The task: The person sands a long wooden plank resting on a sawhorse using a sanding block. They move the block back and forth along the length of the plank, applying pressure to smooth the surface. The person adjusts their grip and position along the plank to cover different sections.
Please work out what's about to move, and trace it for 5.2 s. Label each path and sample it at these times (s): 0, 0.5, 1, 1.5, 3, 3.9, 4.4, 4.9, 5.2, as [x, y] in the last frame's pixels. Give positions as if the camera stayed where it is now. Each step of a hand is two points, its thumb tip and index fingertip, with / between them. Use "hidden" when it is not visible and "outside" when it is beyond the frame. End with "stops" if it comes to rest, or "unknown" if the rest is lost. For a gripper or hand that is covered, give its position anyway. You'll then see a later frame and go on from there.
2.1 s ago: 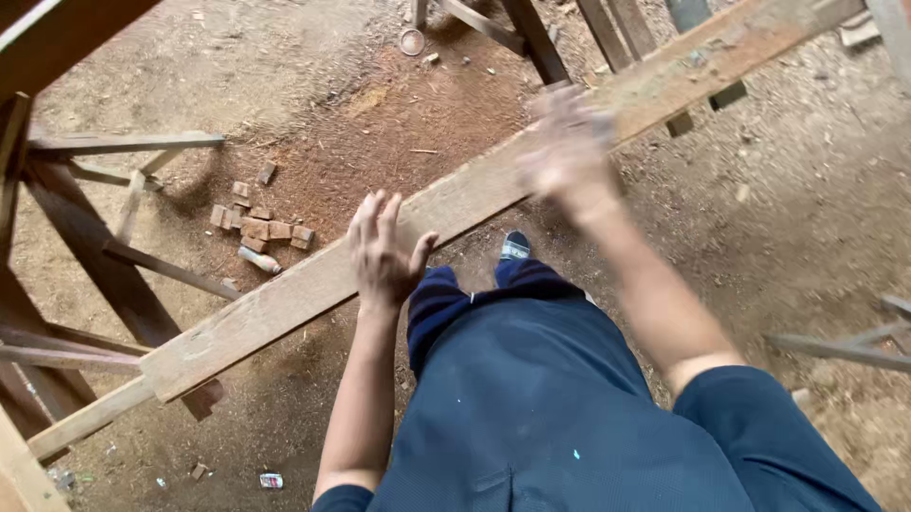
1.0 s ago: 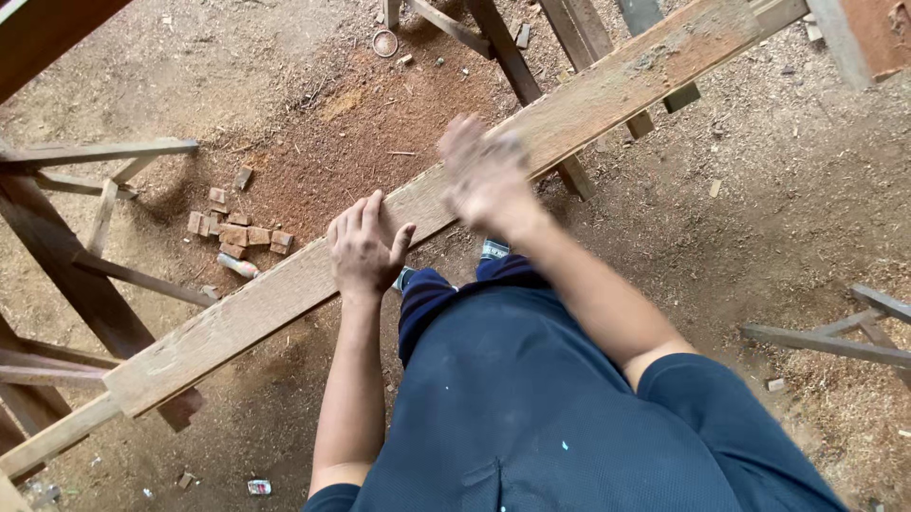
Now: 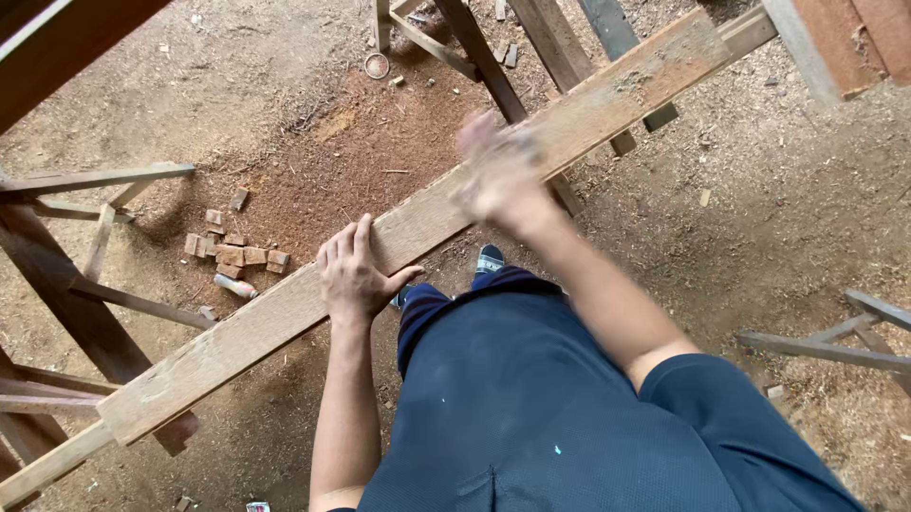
dark grey sanding block: [505, 151] [490, 228] [381, 221] [382, 232] [379, 168] [514, 129] [534, 142] [659, 30] [667, 40]
left hand: [424, 271]/[362, 215] [421, 268]/[362, 220] [376, 230]/[366, 225] [380, 238]/[370, 233] [368, 175]/[362, 185] [508, 134]/[499, 131] [520, 148]/[515, 137] [538, 137]/[495, 107] [557, 149]/[507, 106]
right hand: [484, 188]/[491, 138] [478, 241]/[461, 199] [451, 276]/[441, 201] [568, 144]/[607, 85] [619, 115]/[626, 60] [666, 118]/[646, 117] [593, 118]/[591, 104] [671, 21]/[658, 6] [660, 84]/[674, 33]

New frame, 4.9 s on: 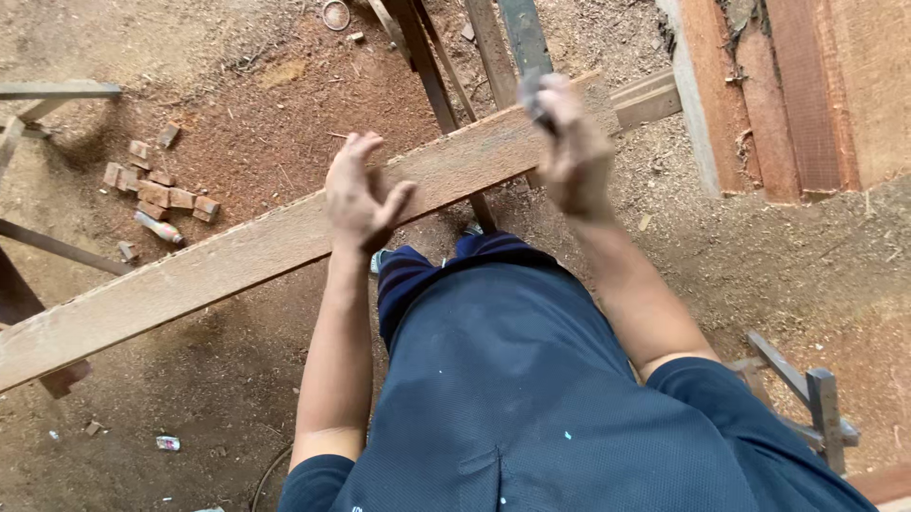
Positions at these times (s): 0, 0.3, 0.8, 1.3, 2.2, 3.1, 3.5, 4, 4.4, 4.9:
dark grey sanding block: [538, 100] [547, 110] [539, 102] [577, 95] [586, 94] [572, 110] [504, 143] [591, 117] [610, 101] [495, 137]
left hand: [416, 181]/[376, 142] [435, 195]/[389, 143] [437, 195]/[392, 144] [437, 200]/[390, 149] [421, 190]/[392, 146] [422, 188]/[387, 146] [417, 186]/[390, 144] [443, 221]/[387, 144] [441, 219]/[389, 139] [439, 211]/[385, 137]
right hand: [549, 94]/[539, 76] [535, 152]/[557, 103] [484, 166]/[517, 83] [524, 147]/[575, 52] [537, 146]/[595, 53] [539, 163]/[573, 102] [504, 177]/[510, 134] [566, 155]/[577, 114] [587, 141]/[610, 100] [497, 184]/[484, 155]

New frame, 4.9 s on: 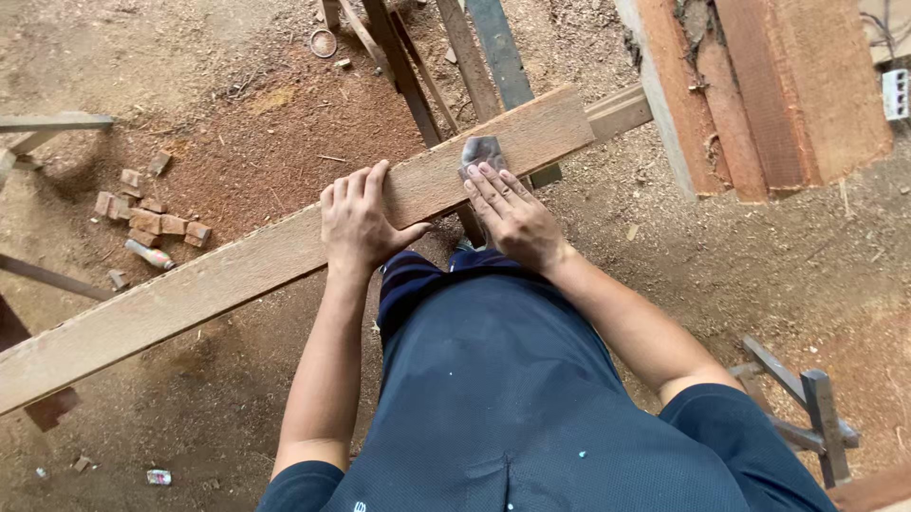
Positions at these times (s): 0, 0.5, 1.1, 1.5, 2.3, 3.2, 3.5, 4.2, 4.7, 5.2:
dark grey sanding block: [483, 159] [499, 148] [555, 118] [581, 96] [571, 95] [542, 118] [571, 114] [467, 182] [473, 173] [469, 170]
left hand: [431, 229]/[379, 160] [434, 231]/[383, 162] [440, 229]/[387, 158] [437, 233]/[388, 153] [442, 219]/[394, 150] [449, 221]/[398, 151] [443, 221]/[403, 146] [447, 228]/[405, 156] stops
right hand: [486, 202]/[472, 176] [517, 186]/[496, 156] [547, 155]/[545, 121] [559, 135]/[546, 102] [555, 136]/[539, 115] [545, 145]/[548, 124] [577, 153]/[564, 121] [502, 192]/[483, 171] [498, 183]/[486, 163] [508, 184]/[484, 164]

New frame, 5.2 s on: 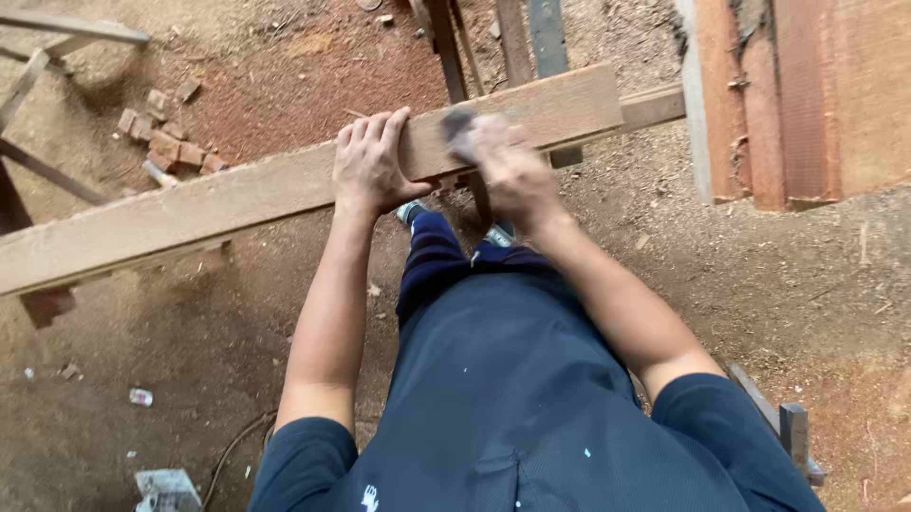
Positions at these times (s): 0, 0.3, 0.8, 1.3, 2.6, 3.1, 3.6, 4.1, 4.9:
dark grey sanding block: [461, 131] [467, 116] [496, 112] [485, 133] [494, 125] [466, 136] [477, 120] [466, 125] [443, 105]
left hand: [431, 192]/[401, 107] [432, 189]/[397, 109] [430, 197]/[387, 113] [394, 216]/[353, 111] [369, 216]/[334, 128] stops
right hand: [496, 151]/[477, 128] [498, 155]/[486, 120] [518, 130]/[506, 105] [496, 165]/[497, 130] [498, 150]/[509, 126] [439, 143]/[466, 138] [457, 131]/[477, 124] [458, 128]/[478, 116] [448, 123]/[450, 100]

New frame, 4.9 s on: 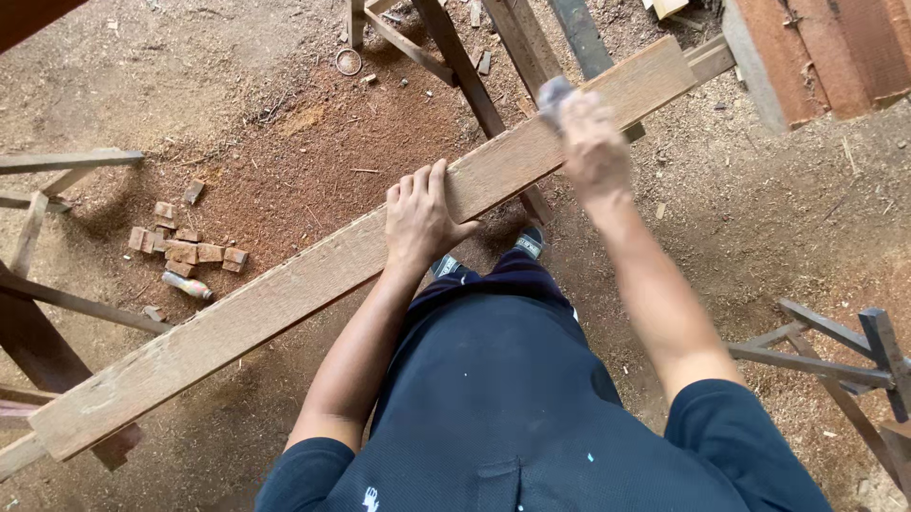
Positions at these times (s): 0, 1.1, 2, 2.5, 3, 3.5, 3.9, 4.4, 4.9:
dark grey sanding block: [557, 101] [472, 190] [468, 199] [507, 159] [590, 120] [670, 70] [681, 58] [528, 142] [536, 145]
left hand: [480, 230]/[435, 159] [474, 231]/[432, 158] [482, 230]/[440, 157] [479, 231]/[439, 159] [492, 232]/[434, 167] [549, 198]/[534, 120] [548, 191]/[518, 110] [574, 192]/[556, 132] [566, 159]/[552, 129]
right hand: [567, 114]/[560, 95] [502, 199]/[480, 192] [495, 223]/[475, 214] [531, 165]/[512, 162] [607, 122]/[586, 123] [683, 80]/[666, 75] [701, 65]/[693, 53] [563, 172]/[554, 168] [647, 85]/[675, 9]

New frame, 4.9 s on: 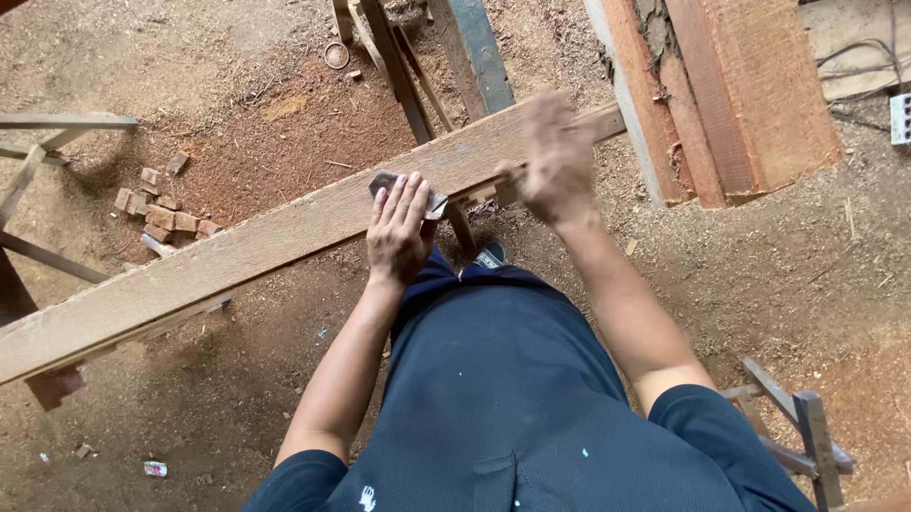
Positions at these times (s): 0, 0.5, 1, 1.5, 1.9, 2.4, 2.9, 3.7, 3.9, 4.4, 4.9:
dark grey sanding block: [407, 195] [412, 199] [372, 224] [355, 236] [283, 249] [309, 226] [339, 205] [228, 259] [405, 189] [370, 215] [357, 242]
left hand: [437, 212]/[424, 182] [426, 215]/[421, 184] [375, 229]/[382, 207] [360, 238]/[366, 221] [292, 252]/[310, 243] [317, 229]/[333, 229] [345, 217]/[361, 226] [274, 232]/[294, 235] [405, 203]/[422, 189] [364, 232]/[381, 213] [339, 252]/[351, 234]
right hand: [501, 159]/[539, 90] [449, 123]/[454, 87] [445, 131]/[453, 136] [445, 132]/[456, 140] [450, 131]/[460, 139] [452, 133]/[462, 140] [453, 130]/[462, 137] [459, 129]/[468, 136] [464, 119]/[462, 115] stops

